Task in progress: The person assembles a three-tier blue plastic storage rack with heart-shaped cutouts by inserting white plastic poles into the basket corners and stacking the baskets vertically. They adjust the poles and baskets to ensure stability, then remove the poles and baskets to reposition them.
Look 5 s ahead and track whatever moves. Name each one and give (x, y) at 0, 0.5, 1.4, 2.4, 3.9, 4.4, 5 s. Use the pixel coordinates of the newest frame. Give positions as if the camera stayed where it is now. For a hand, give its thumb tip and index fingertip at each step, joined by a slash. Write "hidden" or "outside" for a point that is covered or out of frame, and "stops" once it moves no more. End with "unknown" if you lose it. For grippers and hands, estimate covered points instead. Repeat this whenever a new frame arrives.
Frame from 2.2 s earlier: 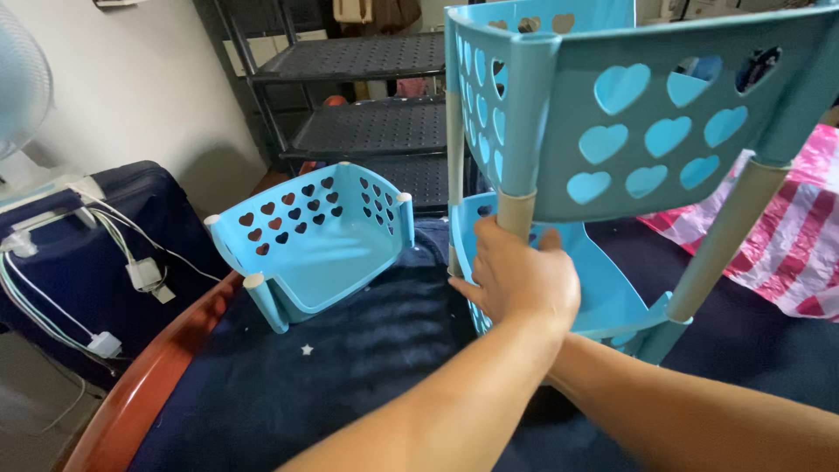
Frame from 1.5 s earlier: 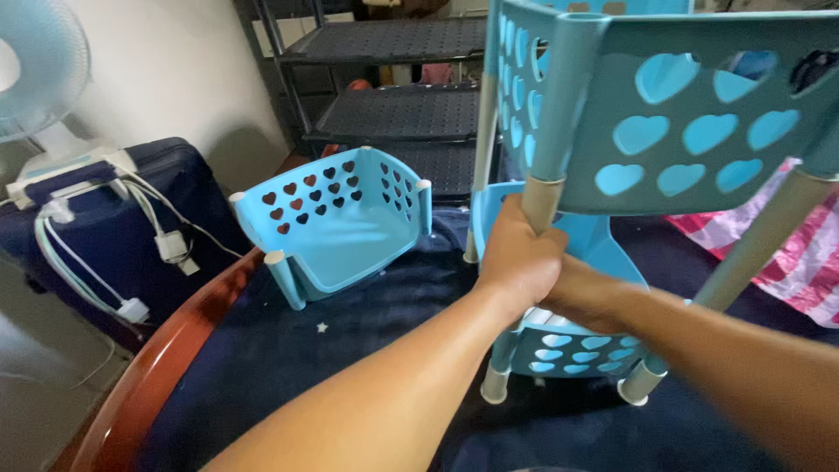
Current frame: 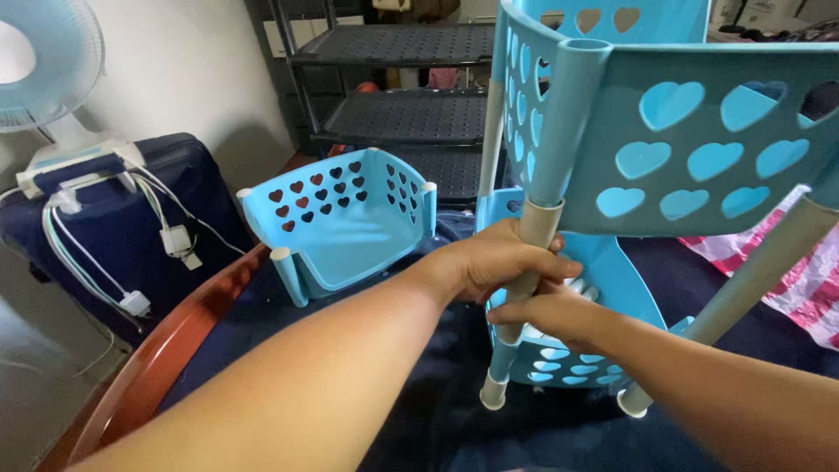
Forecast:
two-tier blue basket rack with white poles: (629, 216) (631, 212) (633, 206) (642, 208) (611, 219) stops
left hand: (571, 268)/(556, 254) (571, 238)/(539, 231) (568, 232)/(532, 216) (643, 60)/(599, 32) (620, 103)/(572, 79) (631, 99)/(585, 61) (583, 239)/(520, 210)
right hand: (494, 317)/(488, 297) (497, 289)/(493, 273) (494, 287)/(490, 281) (484, 242)/(498, 242) (481, 269)/(491, 270) (489, 240)/(494, 262) (556, 222)/(502, 231)

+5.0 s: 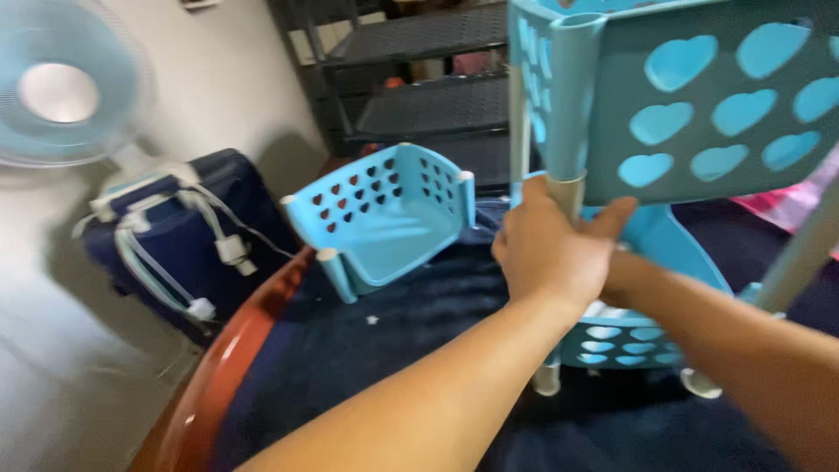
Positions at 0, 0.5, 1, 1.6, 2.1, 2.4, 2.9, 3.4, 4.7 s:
two-tier blue basket rack with white poles: (655, 190) (678, 196) (671, 186) (670, 186) (670, 190) (672, 187) (661, 194) (666, 193) (670, 176)
left hand: (621, 211)/(553, 187) (590, 218)/(570, 196) (590, 218)/(587, 200) (596, 220)/(558, 186) (597, 240)/(574, 217) (602, 233)/(567, 213) (605, 238)/(590, 240) (600, 244)/(584, 251) (589, 224)/(572, 207)
right hand: (594, 197)/(538, 210) (530, 254)/(547, 235) (522, 254)/(524, 248) (533, 249)/(534, 245) (563, 234)/(535, 230) (540, 263)/(526, 253) (542, 243)/(536, 230) (527, 290)/(520, 279) (517, 271)/(520, 256)

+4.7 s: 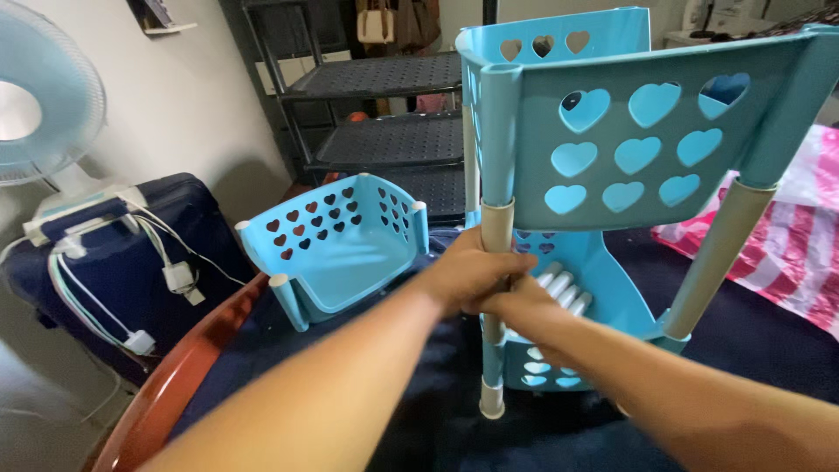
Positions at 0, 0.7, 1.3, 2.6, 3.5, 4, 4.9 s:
two-tier blue basket rack with white poles: (603, 212) (612, 209) (606, 210) (586, 230) (583, 235) (579, 233) (569, 229)
left hand: (535, 257)/(521, 240) (526, 261)/(507, 243) (545, 229)/(499, 204) (610, 53)/(587, 60) (609, 70)/(582, 93) (596, 78)/(594, 99) (590, 90)/(583, 117)
right hand: (474, 302)/(477, 287) (490, 296)/(507, 287) (500, 283)/(471, 266) (453, 269)/(469, 278) (466, 288)/(454, 278) (456, 269)/(470, 282) (449, 284)/(480, 290)

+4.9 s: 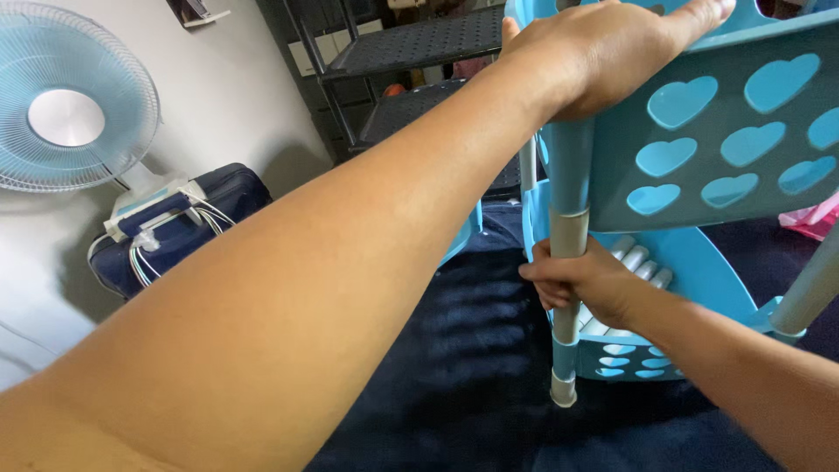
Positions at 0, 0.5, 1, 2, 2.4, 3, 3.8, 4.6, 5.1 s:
two-tier blue basket rack with white poles: (675, 207) (675, 209) (709, 196) (647, 192) (683, 192) (767, 182) (770, 177) (782, 176) (767, 177)
left hand: (718, 25)/(691, 64) (728, 13)/(690, 52) outside outside outside outside outside outside outside
right hand: (521, 273)/(558, 279) (520, 256)/(539, 268) (655, 280)/(661, 256) (740, 242)/(758, 203) (733, 232)/(721, 202) (721, 258)/(676, 260) (678, 245)/(708, 255) (723, 287)/(748, 283) (677, 250)/(708, 271)

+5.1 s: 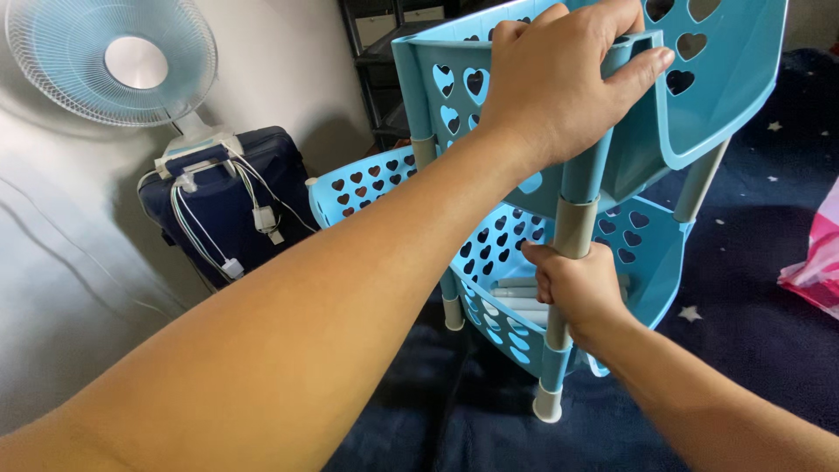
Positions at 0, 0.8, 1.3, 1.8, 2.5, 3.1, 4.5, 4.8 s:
left hand: (667, 64)/(630, 61) (670, 79)/(636, 69) (675, 78)/(650, 49) unknown
right hand: (526, 249)/(542, 269) (529, 245)/(545, 261) (534, 270)/(563, 280) (527, 257)/(539, 266) (531, 249)/(542, 264) (529, 263)/(560, 275) (529, 273)/(537, 276) (534, 260)/(564, 271)

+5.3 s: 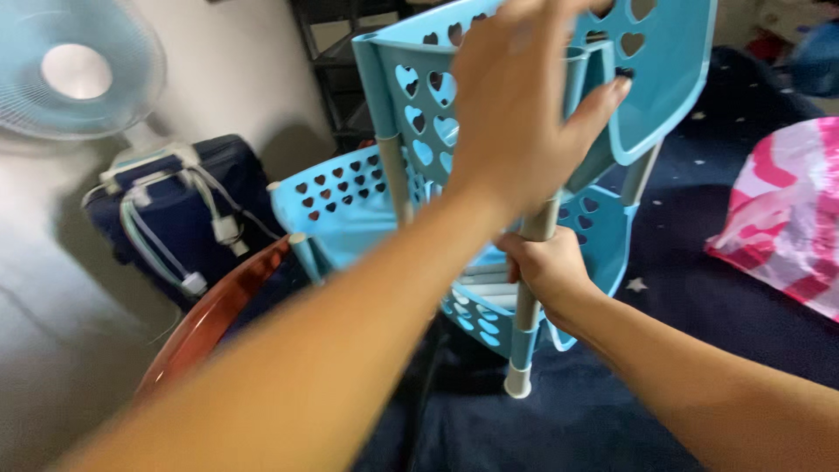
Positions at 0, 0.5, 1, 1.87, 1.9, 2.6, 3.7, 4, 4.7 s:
two-tier blue basket rack with white poles: (527, 190) (496, 169) (491, 175) (479, 167) (480, 169) (460, 204) (471, 195) (479, 193) (509, 189)
left hand: (612, 90)/(575, 37) (542, 206)/(519, 205) (528, 129)/(522, 147) (396, 24)/(390, 50) (397, 30)/(392, 56) (420, 147)/(418, 166) (427, 166)/(419, 181) (445, 168)/(428, 178) (479, 201)/(464, 197)
right hand: (499, 240)/(507, 257) (529, 276)/(516, 263) (498, 264)/(484, 245) (504, 386)/(490, 374) (504, 384)/(491, 375) (509, 380)/(517, 374) (476, 398)/(488, 403) (531, 405)/(548, 404) (372, 157)/(399, 171)

